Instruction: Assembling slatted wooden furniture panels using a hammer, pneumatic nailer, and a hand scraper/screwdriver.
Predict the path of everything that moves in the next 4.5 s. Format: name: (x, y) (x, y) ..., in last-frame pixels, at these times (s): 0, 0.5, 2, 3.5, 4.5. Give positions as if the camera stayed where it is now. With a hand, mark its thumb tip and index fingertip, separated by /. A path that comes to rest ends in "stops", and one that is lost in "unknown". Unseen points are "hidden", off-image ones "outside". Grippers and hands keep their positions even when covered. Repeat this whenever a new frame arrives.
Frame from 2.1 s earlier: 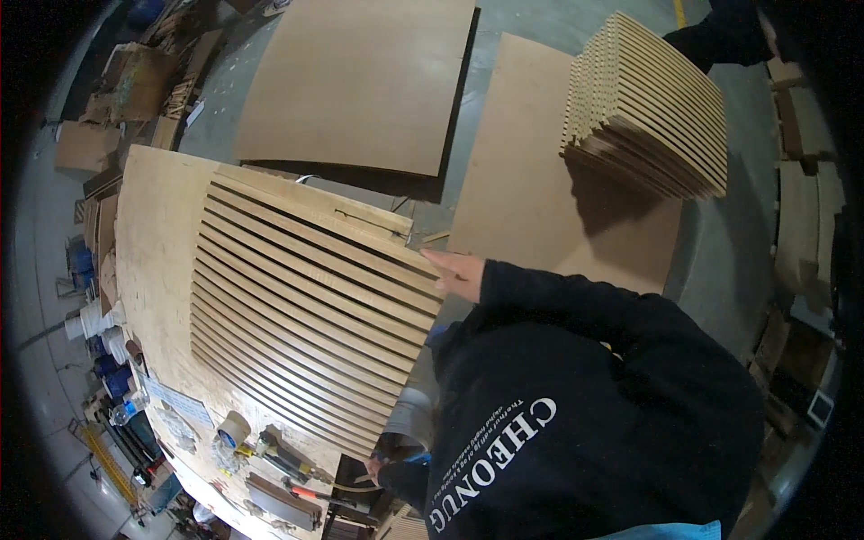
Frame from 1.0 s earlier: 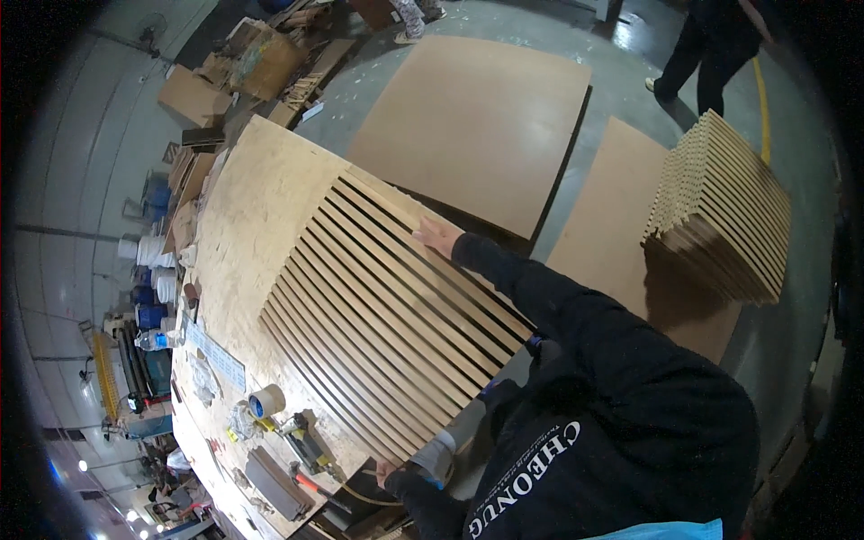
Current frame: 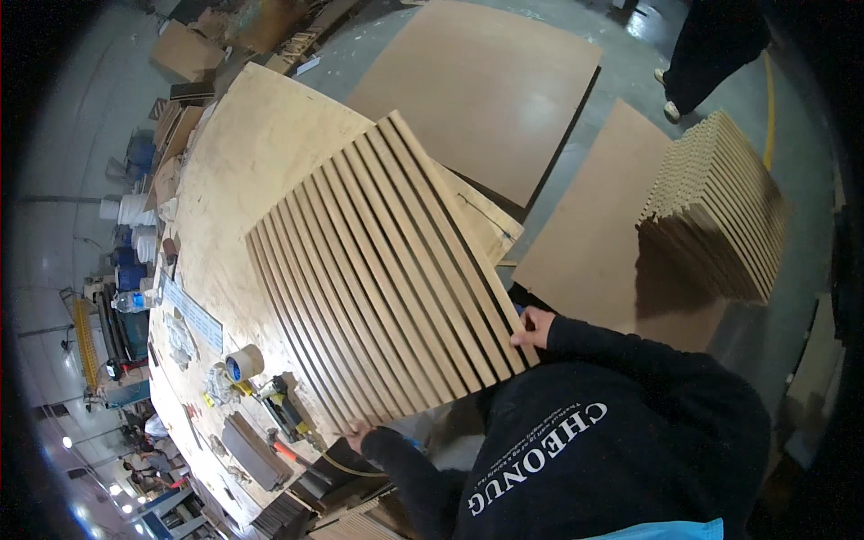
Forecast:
slatted wooden panel: (371, 290) (349, 314) (339, 282) (350, 255) (353, 248)
yellow-handled screwdriver: (247, 390) (247, 390) (247, 390) (360, 343) (349, 305)
left hand: (356, 420)/(350, 421) (325, 457)/(319, 454) (342, 402)/(336, 406) (407, 343)/(408, 308) (394, 278)/(397, 270)
right hand: (513, 340)/(525, 325) (450, 328)/(463, 325) (494, 191)/(497, 176) (428, 335)/(429, 330) (465, 252)/(458, 243)

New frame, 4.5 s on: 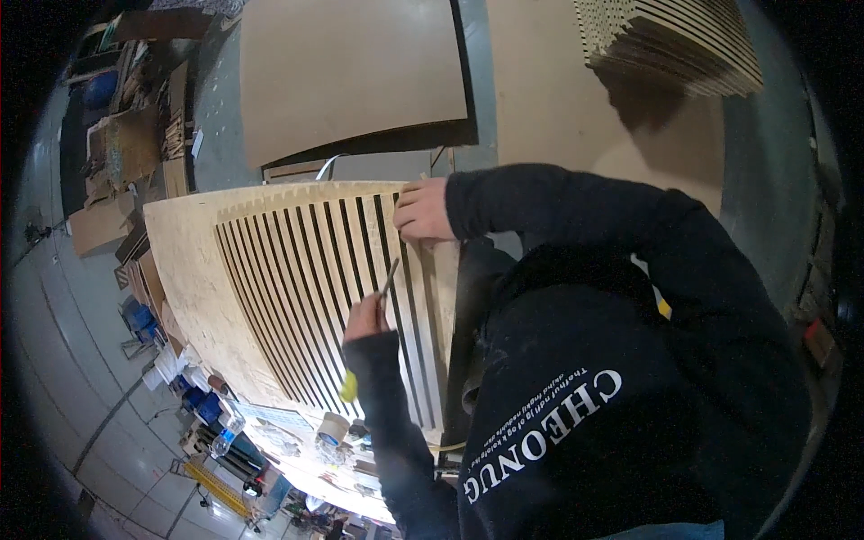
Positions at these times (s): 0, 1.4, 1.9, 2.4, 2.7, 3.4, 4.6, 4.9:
yellow-handled screwdriver: (356, 362) (327, 307) (323, 306) (316, 303) (309, 284) (301, 269) (324, 325) (331, 332)
left hand: (379, 305)/(378, 295) (388, 260)/(380, 266) (382, 262)/(374, 271) (384, 251)/(373, 261) (379, 236)/(368, 246) (377, 227)/(365, 235) (390, 289)/(381, 295) (389, 284)/(381, 294)
right hand: (427, 237)/(413, 235) (415, 230)/(410, 227) (411, 227)/(405, 226) (413, 213)/(403, 212) (415, 212)/(399, 213) (414, 205)/(400, 201) (421, 250)/(408, 251) (416, 232)/(403, 231)

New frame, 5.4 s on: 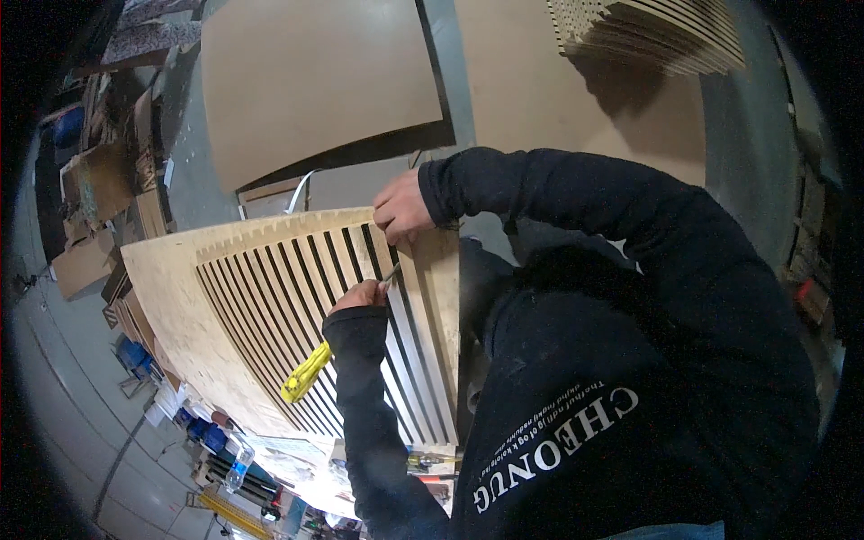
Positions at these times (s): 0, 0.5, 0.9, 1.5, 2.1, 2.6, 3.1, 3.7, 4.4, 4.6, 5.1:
slatted wooden panel: (311, 335) (312, 337) (312, 344) (338, 325) (365, 325) (367, 320) (364, 320) (372, 323) (378, 319) (411, 333) (421, 354)
yellow-handled screwdriver: (329, 347) (310, 327) (302, 320) (296, 322) (280, 319) (269, 294) (264, 287) (262, 287) (257, 275) (291, 271) (317, 278)
left hand: (384, 284)/(373, 292) (373, 265)/(364, 274) (368, 260)/(357, 269) (365, 272)/(355, 280) (353, 258)/(334, 264) (352, 247)/(333, 250) (346, 248)/(330, 250) (343, 248)/(326, 250) (336, 241)/(324, 238) (368, 255)/(360, 250) (393, 267)/(379, 260)
right hand: (407, 234)/(390, 235) (408, 225)/(390, 225) (408, 229)/(388, 229) (383, 235)/(388, 226) (377, 228)/(386, 220) (383, 224)/(390, 212) (381, 227)/(386, 216) (396, 275)/(396, 213) (385, 227)/(382, 211) (427, 246)/(430, 237) (433, 262)/(423, 239)

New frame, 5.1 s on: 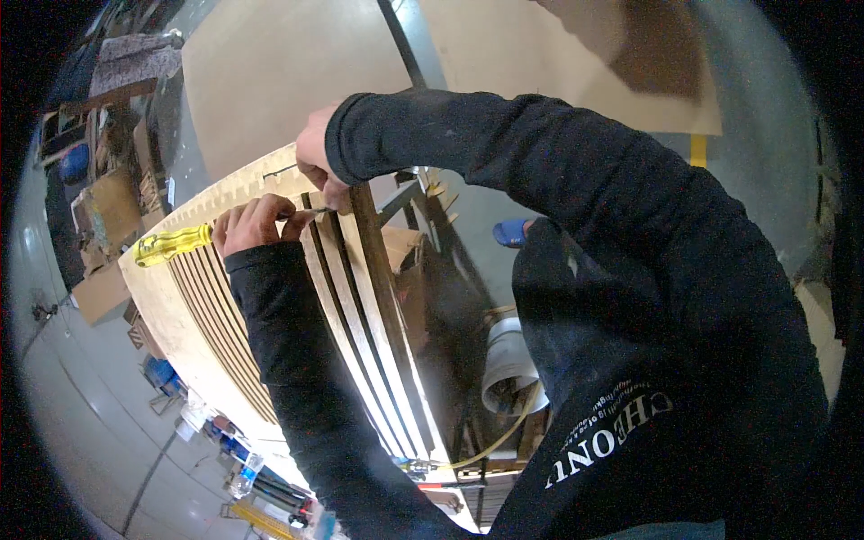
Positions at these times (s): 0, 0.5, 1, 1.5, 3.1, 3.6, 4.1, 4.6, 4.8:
slatted wooden panel: (317, 317) (270, 306) (273, 303) (268, 304) (256, 280) (254, 277) (238, 270) (239, 256) (237, 258)
yellow-handled screwdriver: (213, 234) (219, 231) (218, 246) (220, 260) (227, 282) (234, 284) (239, 295) (249, 311) (254, 315)
left hand: (305, 217)/(285, 209) (249, 204)/(263, 212) (248, 217)/(262, 221) (247, 227)/(264, 233) (247, 255)/(263, 257) (256, 258)/(273, 257) (264, 264)/(283, 265) (267, 287)/(285, 291) (270, 290)/(290, 294)
right hand: (343, 204)/(333, 179) (356, 176)/(337, 156) (357, 197)/(343, 182) (351, 187)/(355, 180) (364, 192)/(353, 184) (383, 189)/(361, 186) (383, 197)/(364, 181) (385, 199)/(363, 185) (377, 196)/(369, 185)

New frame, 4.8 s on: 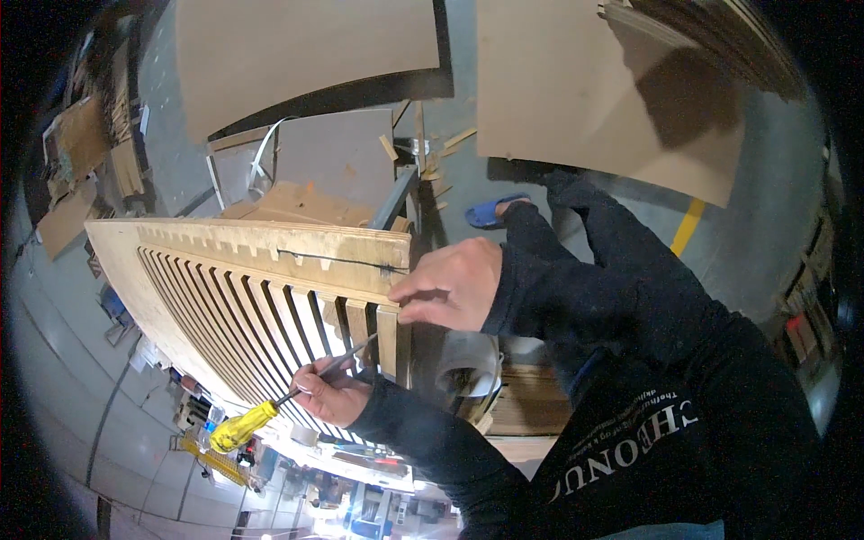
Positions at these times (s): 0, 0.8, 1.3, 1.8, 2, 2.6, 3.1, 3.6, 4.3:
slatted wooden panel: (250, 337) (250, 339) (250, 339) (260, 339) (260, 345) (269, 341) (280, 329) (264, 336) (253, 338)
yellow-handled screwdriver: (281, 401) (280, 400) (279, 401) (276, 397) (273, 393) (266, 388) (238, 439) (230, 388) (218, 360)
left hand: (296, 380)/(310, 370) (297, 377)/(307, 370) (297, 379)/(307, 369) (295, 376)/(305, 364) (293, 372)/(305, 362) (314, 352)/(308, 345) (262, 396)/(251, 393) (267, 346)/(259, 341) (264, 327)/(261, 324)
right hand: (416, 316)/(405, 293) (434, 287)/(431, 285) (387, 275)/(330, 254) (407, 320)/(391, 300) (411, 316)/(394, 301) (392, 308)/(385, 305) (345, 262)/(324, 268) (330, 249)/(308, 265) (313, 269)/(300, 247)

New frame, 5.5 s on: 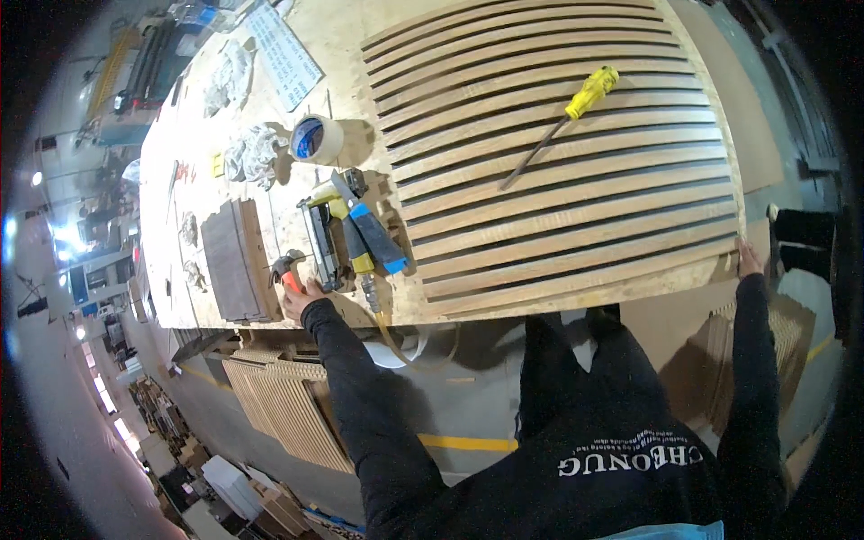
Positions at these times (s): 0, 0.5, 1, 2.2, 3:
slatted wooden panel: (553, 148) (553, 148) (553, 148) (537, 77) (514, 87)
yellow pneumatic nail gun: (337, 227) (334, 216) (304, 226) (662, 178) (659, 197)
left hand: (311, 281)/(288, 282) (375, 214)/(369, 189) (296, 251)/(292, 239) (721, 231)/(714, 191) (718, 263)/(709, 228)
right hand: (741, 246)/(738, 238) (736, 239)/(734, 233) (720, 232)/(714, 234) (713, 220)/(711, 216) (707, 223)/(706, 218)

